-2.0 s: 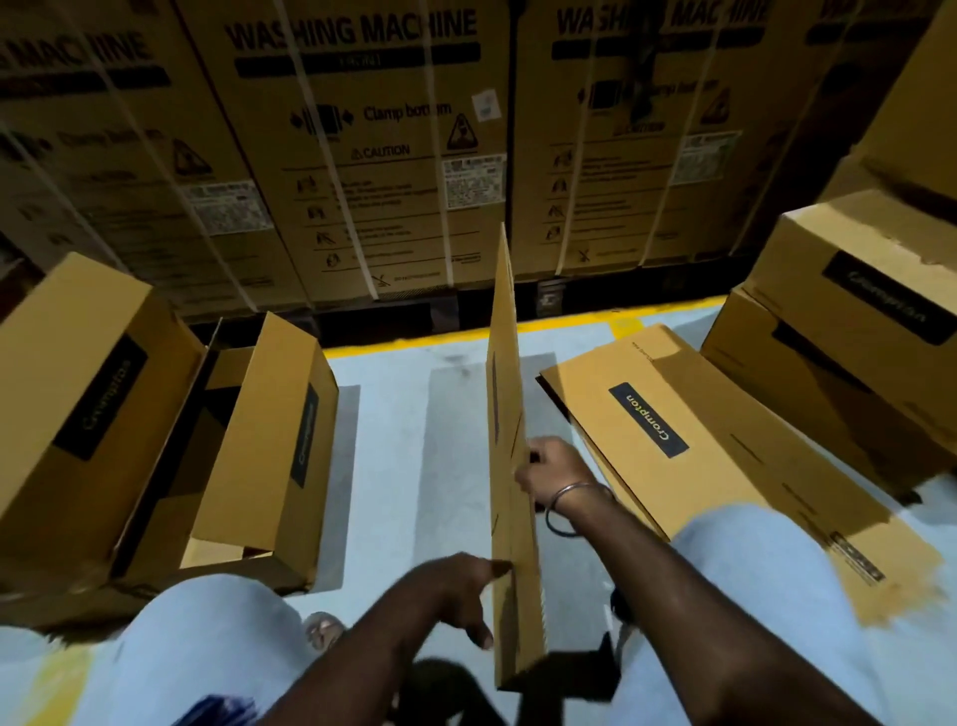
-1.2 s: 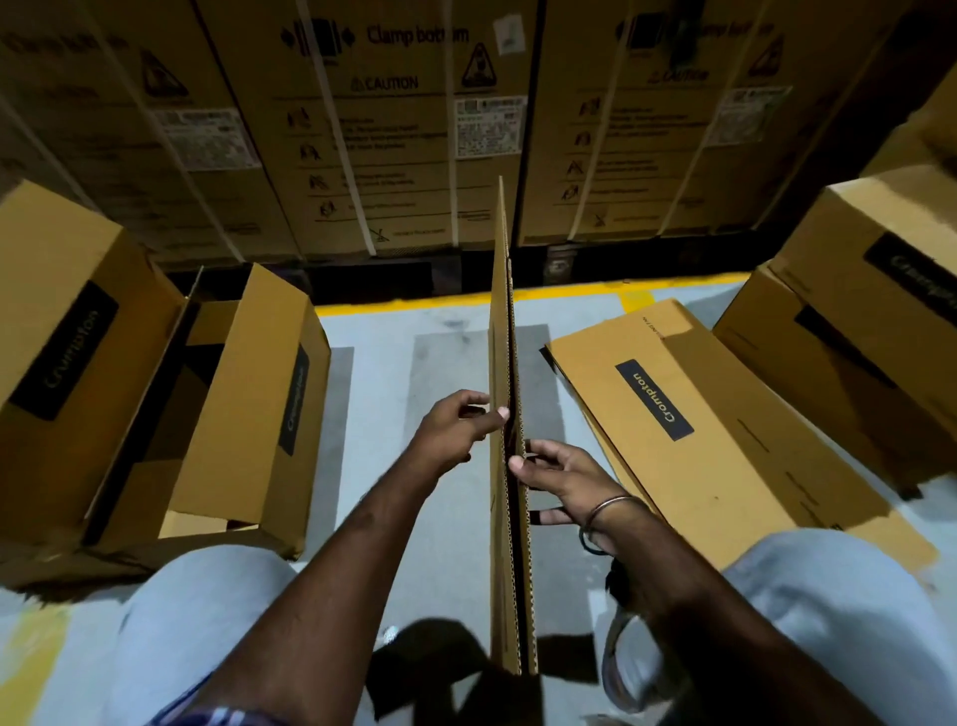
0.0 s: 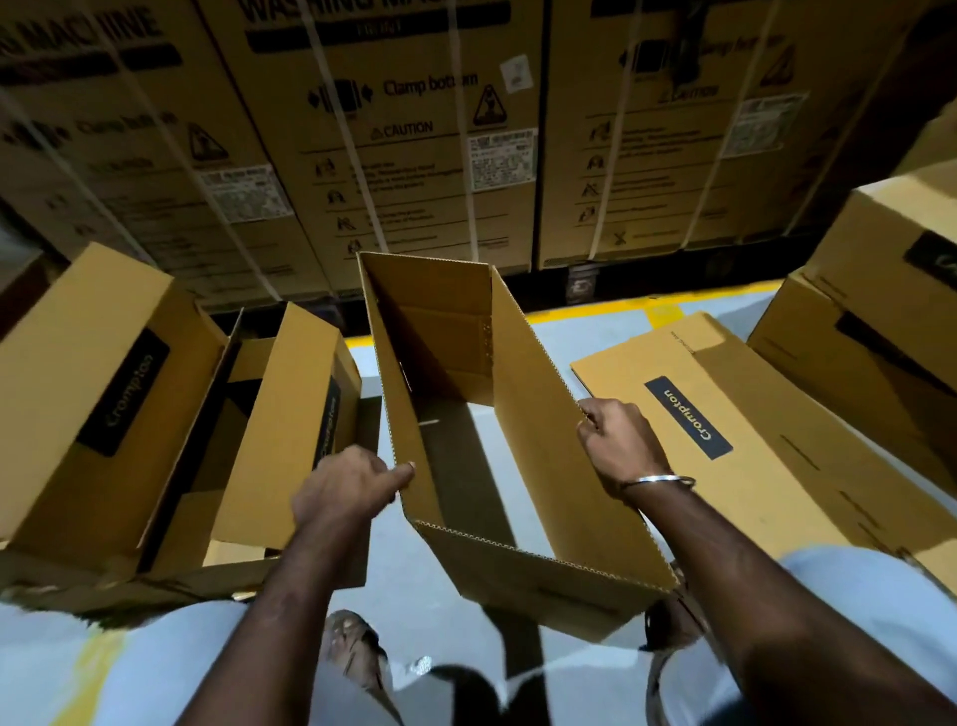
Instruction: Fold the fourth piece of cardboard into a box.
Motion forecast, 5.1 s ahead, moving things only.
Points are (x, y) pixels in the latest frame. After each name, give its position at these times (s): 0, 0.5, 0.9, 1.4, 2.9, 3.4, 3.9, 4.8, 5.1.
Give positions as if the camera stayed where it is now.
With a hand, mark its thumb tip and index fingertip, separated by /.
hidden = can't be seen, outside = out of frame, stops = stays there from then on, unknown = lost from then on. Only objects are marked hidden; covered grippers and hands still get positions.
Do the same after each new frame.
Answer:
brown cardboard box: (486, 442) (494, 444) (465, 454) (448, 480) (455, 440) (446, 443) (460, 448) (445, 436) (447, 429)
left hand: (414, 462)/(388, 492) (384, 488)/(383, 461) (369, 500)/(363, 463) (368, 492)/(363, 458) (436, 562)/(435, 538) (439, 550)/(435, 538) (440, 554)/(432, 536) (439, 565)/(430, 544) (447, 556)/(426, 548)
right hand: (594, 430)/(596, 439) (628, 414)/(619, 418) (594, 427)/(557, 372) (576, 694)/(563, 641) (468, 321)/(467, 280) (456, 292)/(454, 284) (474, 378)/(463, 352) (493, 397)/(515, 338) (515, 402)/(514, 332)

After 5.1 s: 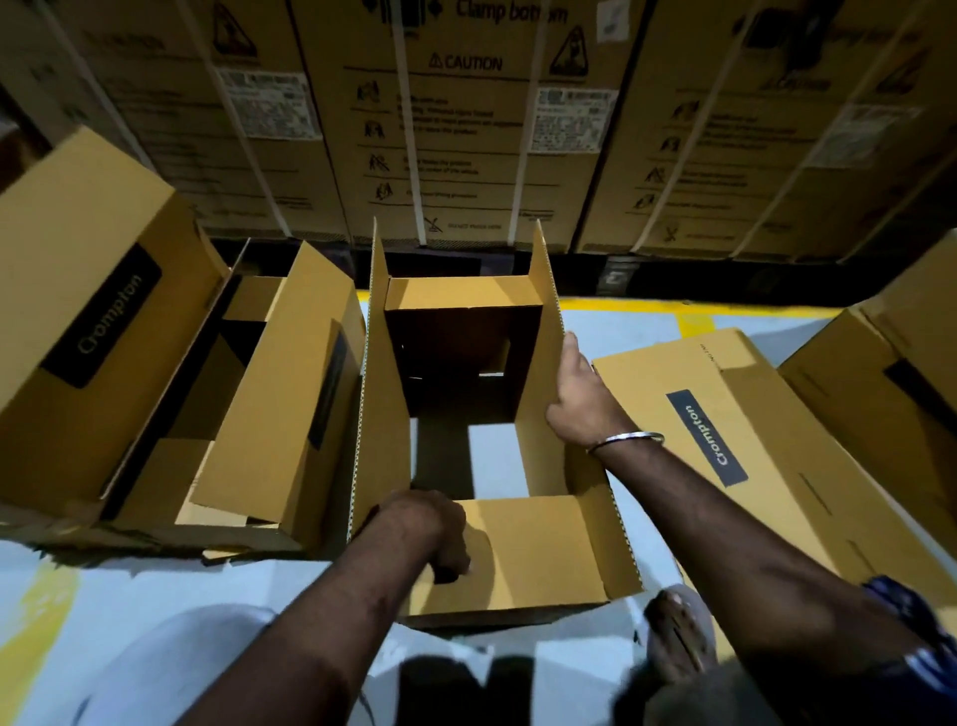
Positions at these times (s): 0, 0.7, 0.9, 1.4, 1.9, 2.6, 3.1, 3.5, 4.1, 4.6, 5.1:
brown cardboard box: (478, 427) (476, 449) (471, 448) (467, 445) (478, 434) (468, 436) (469, 439) (471, 434) (507, 426) (506, 420) (501, 419)
left hand: (461, 571)/(437, 556) (485, 386)/(472, 327) (481, 384)/(471, 329) (418, 326)/(443, 313) (429, 372)/(402, 351) (475, 443)/(460, 405) (462, 454)/(390, 444) (466, 444)/(397, 435) (502, 443)/(432, 419) (501, 439)/(436, 423) (483, 424)/(419, 402)
right hand: (560, 408)/(572, 328) (553, 388)/(570, 321) (540, 406)/(545, 322) (493, 430)/(482, 399) (527, 432)/(507, 398) (507, 425)/(520, 388) (494, 435)/(539, 389) (496, 423)/(542, 384) (532, 423)/(578, 392) (533, 420)/(580, 391) (543, 401)/(570, 381)

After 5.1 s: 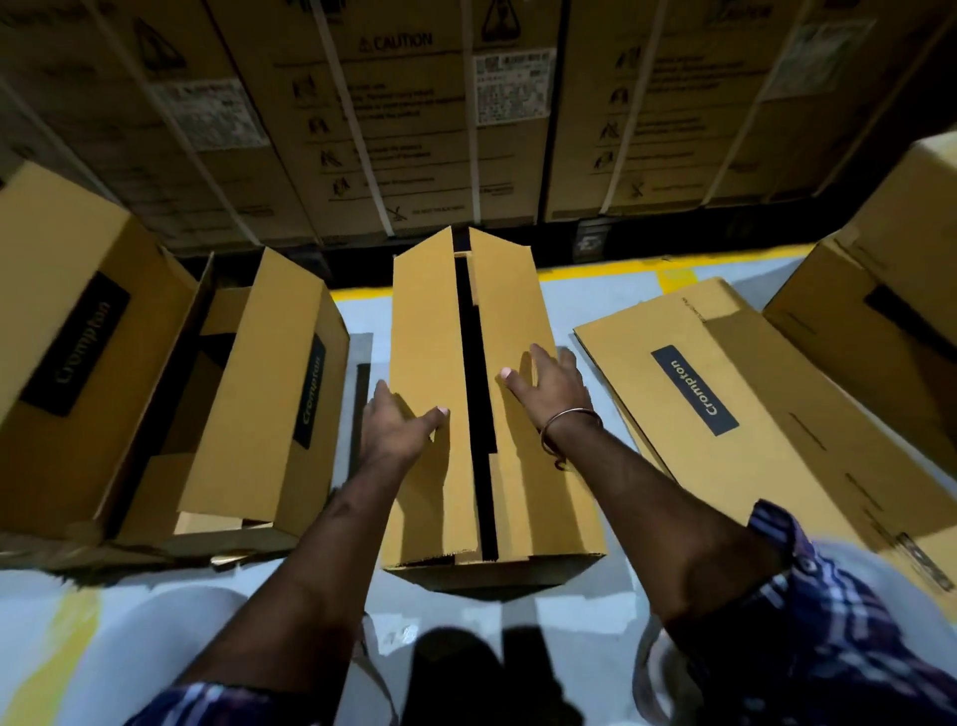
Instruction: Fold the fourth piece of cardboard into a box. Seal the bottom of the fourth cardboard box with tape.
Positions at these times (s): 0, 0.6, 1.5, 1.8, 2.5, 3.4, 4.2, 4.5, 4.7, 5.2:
brown packing tape roll: hidden hidden outside outside outside outside hidden outside (307, 495) (469, 378)
cutter blade with taped handle: hidden hidden hidden outside outside outside outside (355, 323) (559, 317) (555, 318)
left hand: (446, 400)/(388, 389) outside outside outside outside outside outside outside/(3, 542) (322, 385)/(322, 390) (451, 334)/(453, 332)
right hand: (505, 371)/(533, 349) outside outside outside outside outside outside (338, 355)/(326, 329) (560, 349)/(550, 312) (560, 335)/(564, 304)

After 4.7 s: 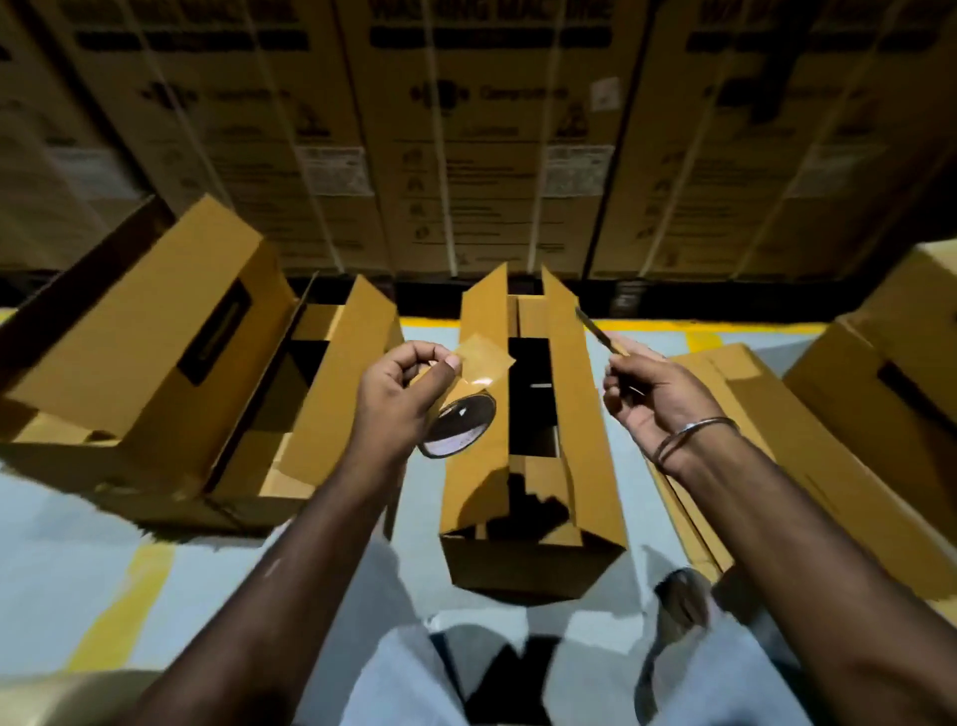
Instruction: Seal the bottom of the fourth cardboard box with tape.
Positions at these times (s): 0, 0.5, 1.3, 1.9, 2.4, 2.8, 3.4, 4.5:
brown packing tape roll: (456, 418) (531, 388) (533, 405) (540, 407) (545, 380) (543, 368) (509, 357) (523, 346)
cutter blade with taped handle: (609, 341) (601, 348) (595, 332) (566, 339) (580, 314) (554, 317) (530, 307) (546, 305)
left hand: (454, 361)/(453, 365) (522, 349)/(523, 348) (527, 366)/(528, 367) (538, 368)/(537, 370) (563, 368)/(532, 340) (563, 369)/(553, 392) (521, 346)/(526, 346) (532, 328)/(536, 337)
right hand: (610, 361)/(603, 337) (604, 360)/(608, 338) (584, 336)/(581, 345) (556, 358)/(553, 357) (568, 337)/(565, 335) (544, 338)/(541, 337) (518, 326)/(516, 324) (535, 319)/(532, 319)

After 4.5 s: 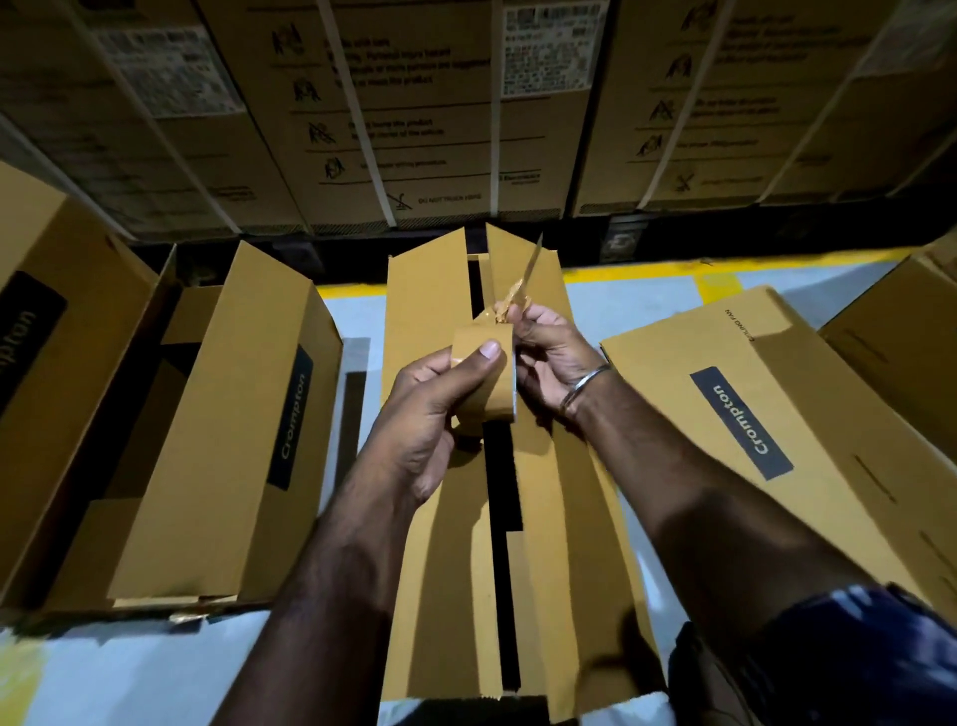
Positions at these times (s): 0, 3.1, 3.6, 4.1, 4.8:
brown packing tape roll: (484, 374) (478, 289) (481, 291) (481, 289) (477, 353)
cutter blade with taped handle: (520, 287) hidden (458, 221) (471, 214) (464, 222)
left hand: (496, 355)/(506, 365) (480, 297)/(477, 315) (483, 298)/(480, 319) (483, 292)/(480, 312) (484, 352)/(493, 357)

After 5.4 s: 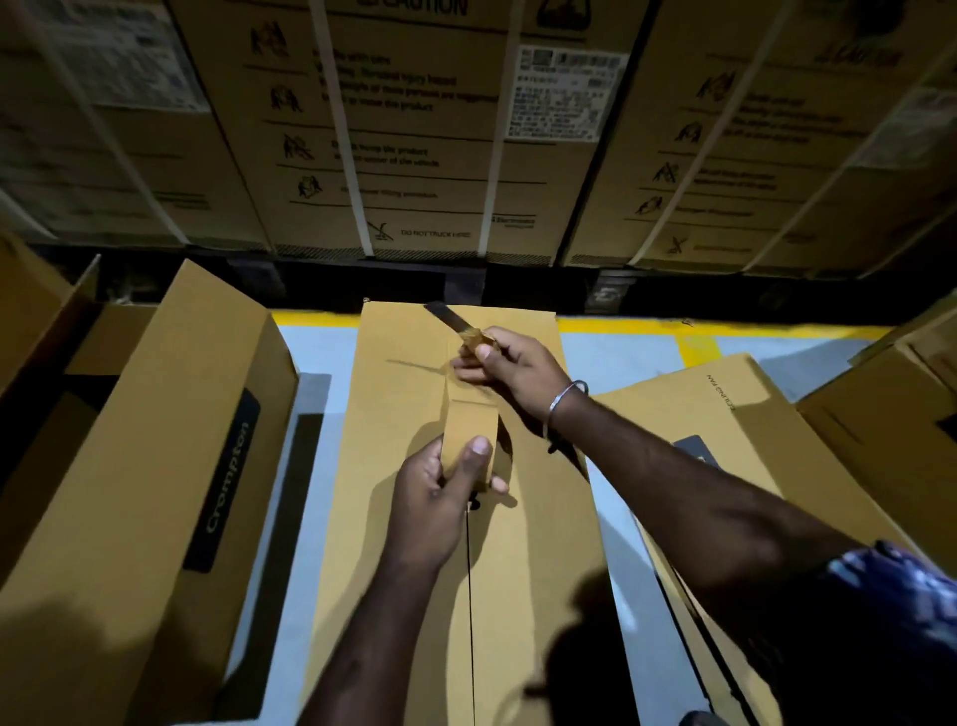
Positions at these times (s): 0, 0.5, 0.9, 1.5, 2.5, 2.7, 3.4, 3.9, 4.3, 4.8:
brown packing tape roll: (470, 445) (472, 443) (472, 441) (468, 612) (484, 702) outside outside outside outside outside
cutter blade with taped handle: (467, 332) (460, 330) (456, 330) (464, 336) (469, 426) (472, 415) (488, 378) (477, 547) (474, 564) (468, 563)
left hand: (481, 436)/(488, 453) (488, 430)/(492, 447) (487, 427)/(489, 451) (473, 569)/(494, 578) (495, 637)/(511, 656) outside (496, 703)/outside (493, 689)/outside (500, 707)/outside outside
right hand: (476, 352)/(466, 359) (467, 351)/(456, 355) (465, 351)/(456, 359) (472, 366)/(460, 374) (473, 448)/(465, 462) (477, 442)/(468, 451) (493, 407)/(484, 418) (483, 581)/(470, 592) (484, 593)/(467, 602) (473, 593)/(470, 605)

